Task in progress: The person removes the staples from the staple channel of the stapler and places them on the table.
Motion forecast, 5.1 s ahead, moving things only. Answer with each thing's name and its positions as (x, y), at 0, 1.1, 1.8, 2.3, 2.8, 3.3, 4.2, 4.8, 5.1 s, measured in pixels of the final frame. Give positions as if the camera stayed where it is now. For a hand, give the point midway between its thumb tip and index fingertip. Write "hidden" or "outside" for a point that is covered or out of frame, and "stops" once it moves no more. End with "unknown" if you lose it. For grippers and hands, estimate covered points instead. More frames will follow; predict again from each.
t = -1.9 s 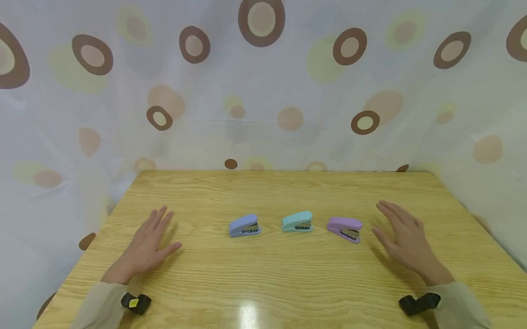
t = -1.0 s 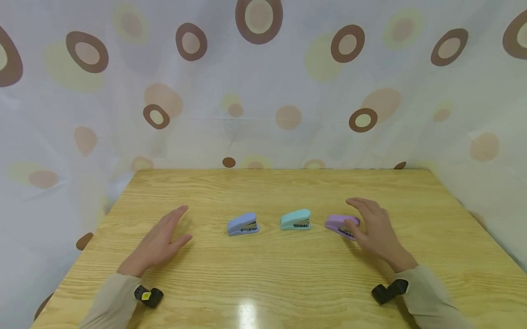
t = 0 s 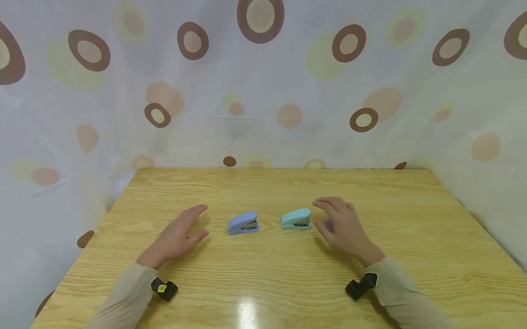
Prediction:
left hand: (216, 216) (241, 218) (248, 216) (254, 216) (257, 216) (258, 216) (257, 216) (251, 213) (244, 212)
right hand: (318, 210) (288, 215) (271, 219) (262, 218) (259, 221) stops

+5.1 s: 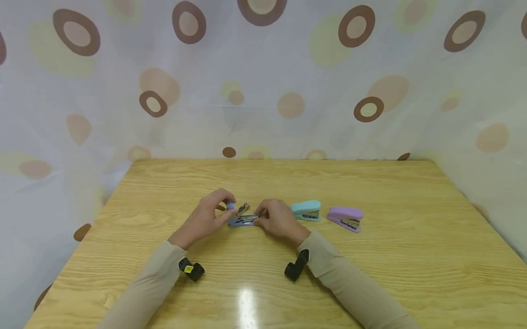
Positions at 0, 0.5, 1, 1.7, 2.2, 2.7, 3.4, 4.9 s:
silver strip of staples: hidden hidden hidden hidden hidden hidden (253, 215) (266, 255)
left hand: (244, 206) (235, 208) (220, 214) (223, 211) stops
right hand: (260, 217) (259, 217) (260, 217) (259, 217) (256, 218) (257, 218) (258, 215) (268, 252)

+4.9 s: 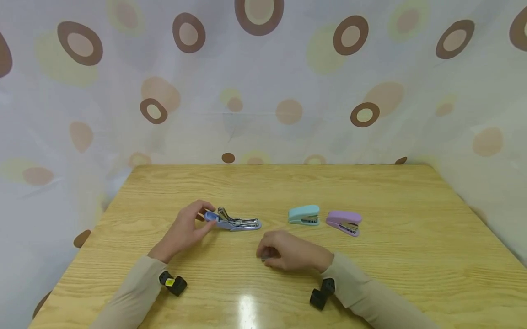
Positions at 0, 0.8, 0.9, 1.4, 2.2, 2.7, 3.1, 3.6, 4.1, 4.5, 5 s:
left hand: (224, 214) (229, 208) (233, 205) (256, 203) (295, 209) (310, 213) (318, 208) (320, 208) (318, 207) (315, 205) (305, 206)
right hand: (267, 256) (280, 232) (285, 225) (306, 207) (313, 207) (314, 208) (317, 215) stops

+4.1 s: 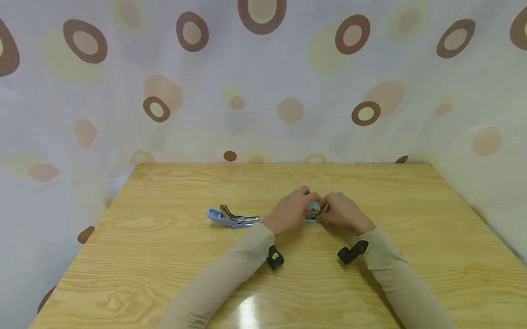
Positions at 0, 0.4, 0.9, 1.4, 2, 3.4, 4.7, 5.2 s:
mint green stapler: (313, 211) (311, 211) (305, 214) (303, 214) (295, 214) (291, 216) (288, 215) (286, 213)
left hand: (319, 205) (316, 203) (306, 204) (295, 205) (284, 209) stops
right hand: (321, 215) (321, 215) (320, 216) (320, 216) (320, 216) (312, 216) (306, 220) (300, 235)

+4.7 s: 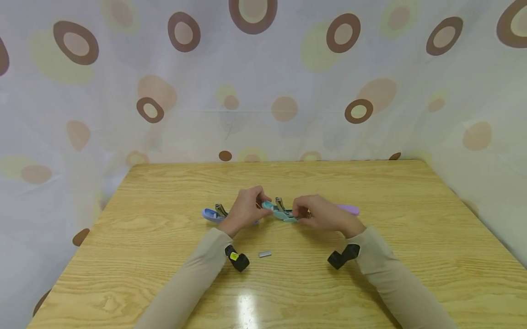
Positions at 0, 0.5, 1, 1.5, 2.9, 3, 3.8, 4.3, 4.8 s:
mint green stapler: (282, 213) (281, 211) (285, 212) (286, 212) (277, 203) stops
left hand: (276, 207) (275, 207) (275, 207) (278, 205) (301, 195) (304, 195) (341, 208) stops
right hand: (301, 217) (295, 233) (289, 243) (287, 245) (341, 201) (344, 200) (352, 209) (351, 219) (348, 218)

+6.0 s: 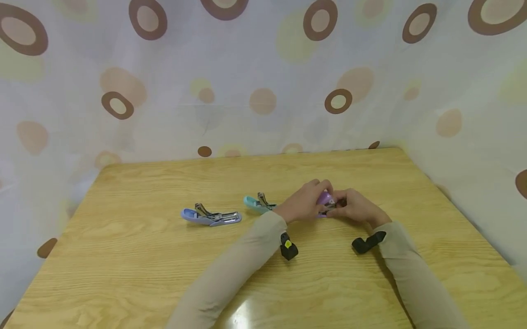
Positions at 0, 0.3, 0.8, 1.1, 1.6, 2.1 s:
purple stapler: (326, 205) (319, 206) (312, 210) (309, 210) (315, 211) (319, 213)
left hand: (332, 200) (321, 197) (303, 201) (301, 203) (317, 203) (321, 209)

